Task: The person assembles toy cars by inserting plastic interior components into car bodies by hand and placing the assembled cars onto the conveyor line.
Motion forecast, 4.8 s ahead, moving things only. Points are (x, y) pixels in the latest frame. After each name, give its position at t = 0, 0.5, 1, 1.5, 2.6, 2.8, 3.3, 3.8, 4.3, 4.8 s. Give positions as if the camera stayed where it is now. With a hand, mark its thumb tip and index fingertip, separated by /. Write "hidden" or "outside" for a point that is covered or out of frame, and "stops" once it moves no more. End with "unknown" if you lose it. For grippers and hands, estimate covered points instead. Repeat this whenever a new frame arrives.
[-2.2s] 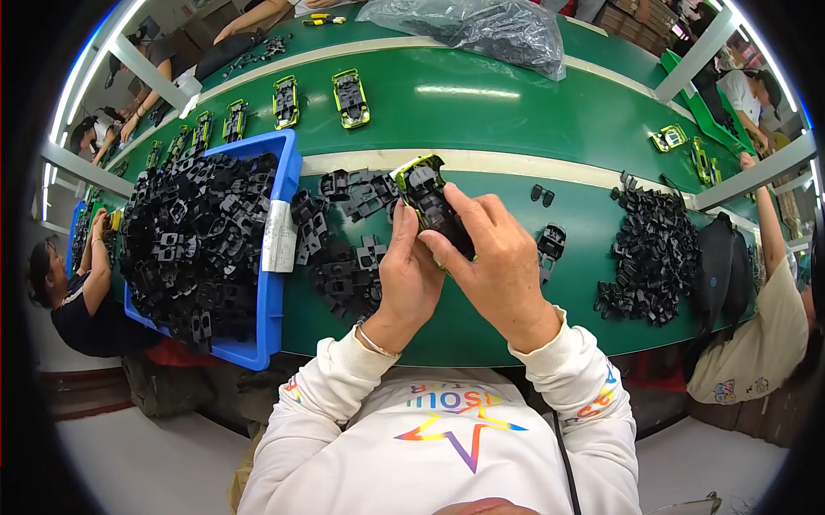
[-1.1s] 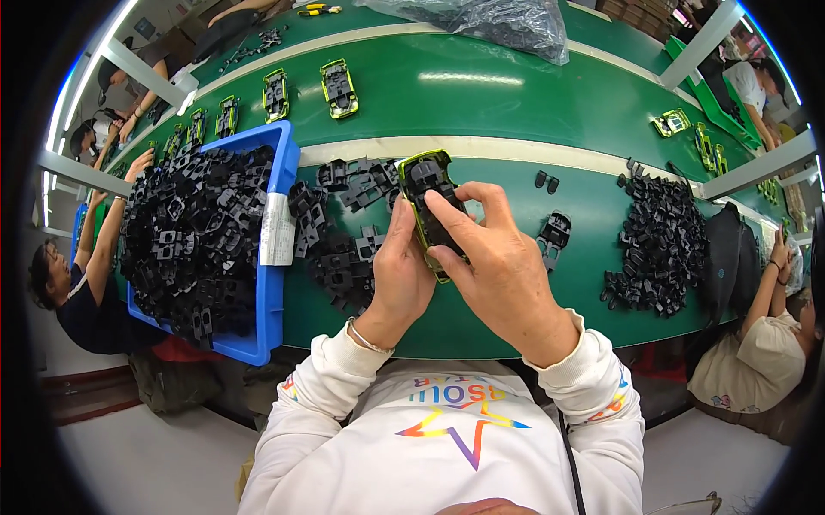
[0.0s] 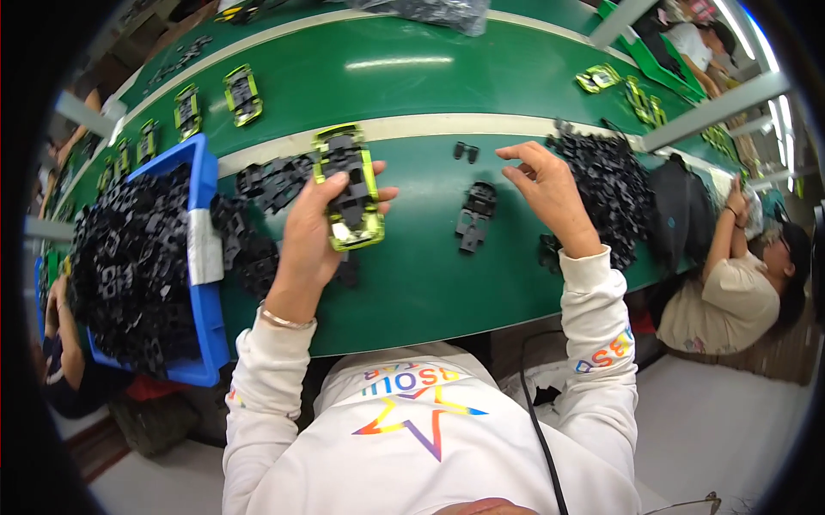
lime green toy car body: (348, 187) (346, 188) (336, 184) (342, 190) (352, 204) (356, 195) (287, 91) (274, 86) (257, 87) (257, 87)
lime green toy car body: (597, 79) (597, 79) (597, 79) (597, 79) (597, 79) (597, 79) (597, 79) (598, 56) (416, 131) (335, 266)
black plastic car interior: (348, 184) (345, 182) (333, 176) (339, 182) (351, 196) (355, 187) (287, 90) (275, 85) (257, 86) (257, 86)
small black plastic seat piece: (465, 152) (466, 143) (333, 192) (337, 203) (345, 207) (349, 198) hidden hidden hidden hidden
left hand: (339, 175)/(356, 155) (356, 195)/(354, 156) (347, 192)/(327, 152) (352, 213)/(330, 150) (350, 205)/(352, 171) (352, 191)/(355, 162) (282, 85)/(286, 78) (274, 79)/(251, 72) (345, 104)/(393, 109) (320, 192)/(357, 183)
right hand: (507, 174)/(503, 155) (471, 152)/(472, 133) (379, 184)/(370, 163) (382, 184)/(384, 175) (366, 194)/(375, 189) (371, 186)/(377, 183) (506, 105)/(510, 98) (557, 83)/(560, 84) (446, 188)/(436, 162) (482, 237)/(486, 217)

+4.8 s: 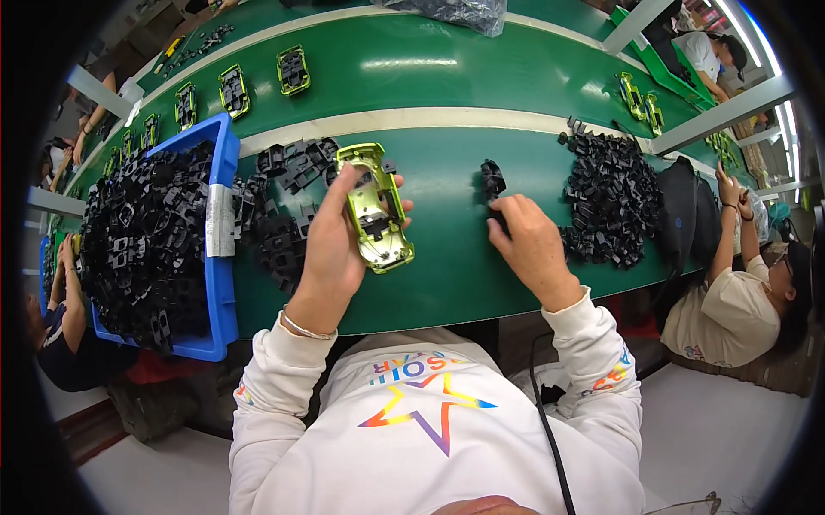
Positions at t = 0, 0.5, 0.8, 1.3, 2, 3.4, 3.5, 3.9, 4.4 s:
lime green toy car body: (374, 209) (384, 198) (379, 191) (371, 189) (369, 194) (380, 179) (376, 180) (374, 189) (378, 193)
black plastic car interior: (494, 193) (397, 192) (393, 190) (378, 187) (373, 191) (382, 172) (379, 172) (375, 183) (378, 188)
small black plastic seat piece: hidden hidden hidden hidden hidden (401, 186) (397, 185) (384, 190) (386, 200)
left hand: (341, 168)/(377, 163) (338, 171)/(387, 156) (336, 172)/(387, 153) (327, 174)/(385, 157) (372, 196)/(383, 161) (363, 171)/(374, 138) (388, 188)/(376, 140) (385, 198)/(368, 145) (386, 205)/(373, 143)
right hand: (494, 224)/(499, 204) (430, 220)/(420, 190) (415, 232)/(415, 186) (397, 230)/(401, 188) (398, 245)/(392, 191) (418, 175)/(409, 165) (409, 172)/(403, 166) (394, 178)/(405, 177) (402, 198)/(416, 192)

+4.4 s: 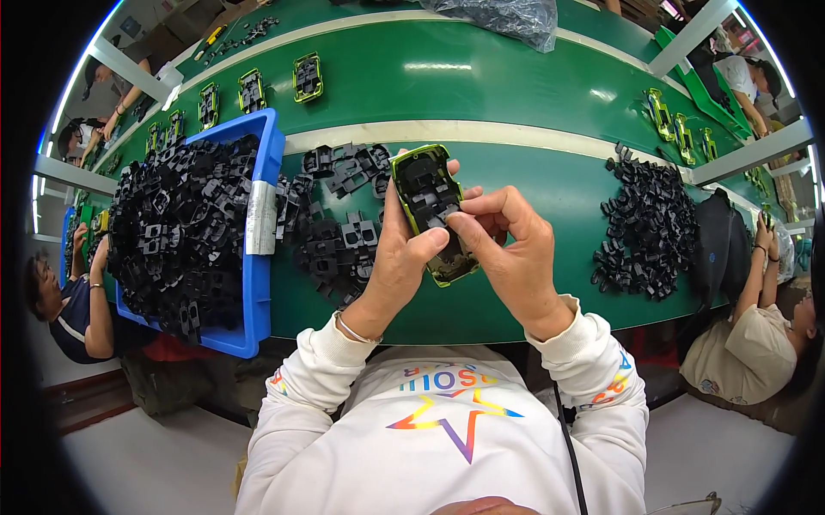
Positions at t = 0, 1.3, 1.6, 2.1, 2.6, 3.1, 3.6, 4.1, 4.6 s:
lime green toy car body: (434, 214) (397, 90) (349, 84) (335, 75) stops
lime green toy car body: (660, 115) (660, 115) (645, 103) (627, 84) (333, 184) (379, 208) (372, 210) (378, 203) (403, 202)
black plastic car interior: (432, 206) (402, 87) (352, 81) (334, 73) stops
black plastic car interior: hidden hidden hidden (418, 198) (423, 204) (488, 202) (517, 218) (428, 189) (423, 197)
black plastic car interior: hidden hidden hidden (410, 185) (418, 183) (492, 172) (503, 175) stops
left hand: (441, 226)/(429, 159) (392, 81)/(402, 79) (350, 75)/(348, 64) (417, 67)/(391, 55) (313, 152)/(347, 147) (364, 171)/(391, 169) (385, 176)/(408, 176) (368, 169)/(412, 162) (372, 186)/(419, 170)
right hand: (455, 220)/(470, 214) (545, 128)/(549, 113) (650, 132)/(652, 127) (621, 95)/(626, 98) (451, 197)/(433, 181) (533, 198)/(521, 180) (500, 239)/(508, 226) (455, 217)/(449, 173) (450, 236)/(450, 190)

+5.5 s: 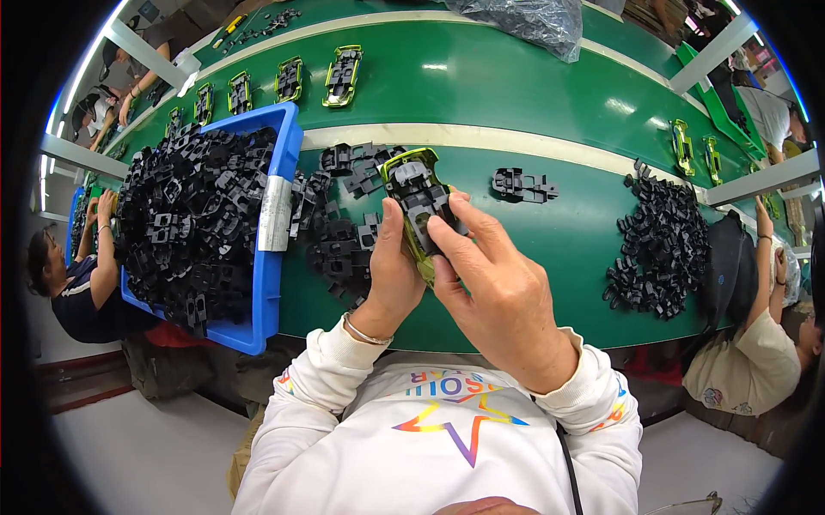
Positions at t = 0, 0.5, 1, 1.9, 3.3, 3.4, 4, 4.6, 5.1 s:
lime green toy car body: (421, 214) (419, 215) (416, 211) (421, 202) (433, 196) (433, 198) (437, 214) (444, 209) (419, 112)
black plastic car interior: (423, 206) (420, 206) (418, 201) (416, 196) (432, 187) (433, 189) (437, 206) (443, 203) (419, 110)
left hand: (378, 199)/(444, 187) (384, 195)/(436, 190) (371, 188)/(426, 185) (421, 194)/(427, 156) (439, 230)/(412, 152) (444, 230)/(413, 148) (426, 210)/(413, 159) (438, 209)/(446, 170) (419, 110)/(432, 102)
right hand: (447, 260)/(441, 223) (436, 256)/(435, 222) (440, 240)/(432, 206) (491, 243)/(487, 200) (470, 188)/(465, 187) (462, 186)/(462, 189) (452, 212)/(463, 194) (456, 205)/(453, 181) (573, 144)/(560, 131)

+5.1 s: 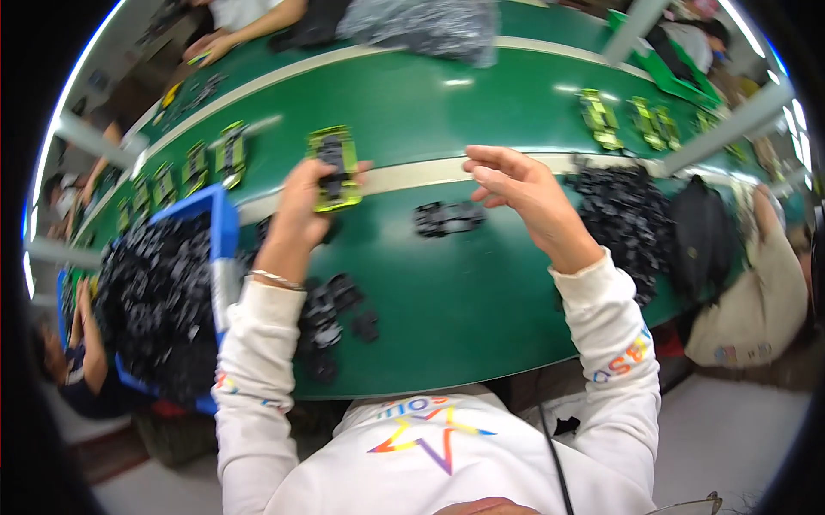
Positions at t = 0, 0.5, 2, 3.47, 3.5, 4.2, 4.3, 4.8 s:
lime green toy car body: (334, 167) (283, 134) (205, 190) stops
lime green toy car body: (599, 118) (589, 115) (349, 289) (339, 304) (337, 305) (340, 308) (339, 309) (324, 310)
black plastic car interior: (334, 165) (283, 132) (205, 188) stops
black plastic car interior: (449, 218) (449, 218) (474, 219) (340, 294) (339, 294) (343, 291) (344, 291) (330, 290)
left hand: (329, 169)/(344, 154) (279, 134)/(277, 119) (339, 242)/(357, 236) (296, 259)/(342, 226) (296, 259)/(343, 227) (345, 294)/(341, 226) (345, 295)/(340, 228) (325, 293)/(328, 218)
right hand: (478, 169)/(469, 154) (579, 136)/(600, 123) (506, 236)/(490, 205) (387, 325)/(365, 283) (386, 324)/(363, 282) (396, 323)/(360, 290) (397, 322)/(358, 290) (378, 322)/(345, 292)

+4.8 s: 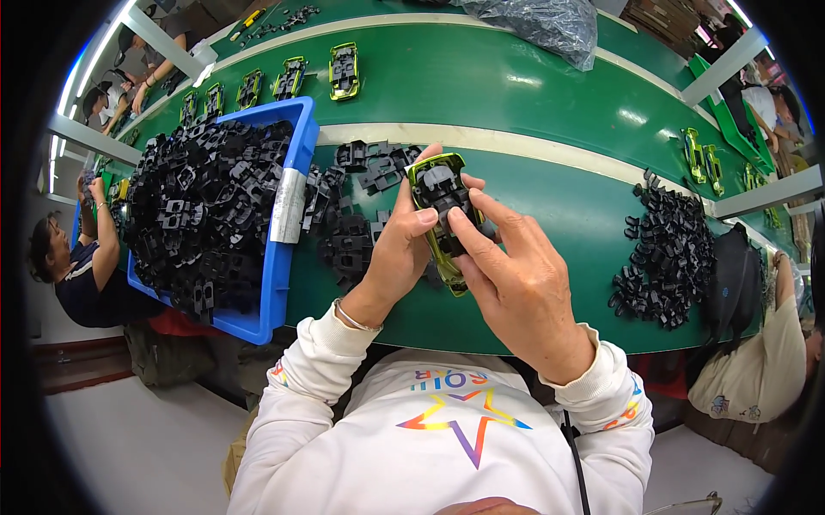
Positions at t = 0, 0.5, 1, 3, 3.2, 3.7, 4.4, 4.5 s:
lime green toy car body: (446, 221) (447, 218) (451, 223) (427, 217) (426, 218) (438, 220) (426, 210) (418, 200)
black plastic car interior: (447, 209) (448, 205) (453, 210) (428, 204) (427, 204) (435, 205) (426, 205) (419, 196)
left hand: (433, 213)/(440, 148) (433, 213)/(436, 143) (441, 217)/(440, 154) (396, 178)/(429, 147) (395, 181)/(428, 147) (425, 213)/(430, 151) (424, 196)/(438, 156) (415, 181)/(430, 147)
right hand: (470, 260)/(456, 217) (475, 265)/(463, 217) (489, 267)/(464, 219) (454, 267)/(442, 217) (453, 259)/(436, 218) (466, 264)/(443, 219) (562, 240)/(565, 212) (625, 234)/(628, 220)

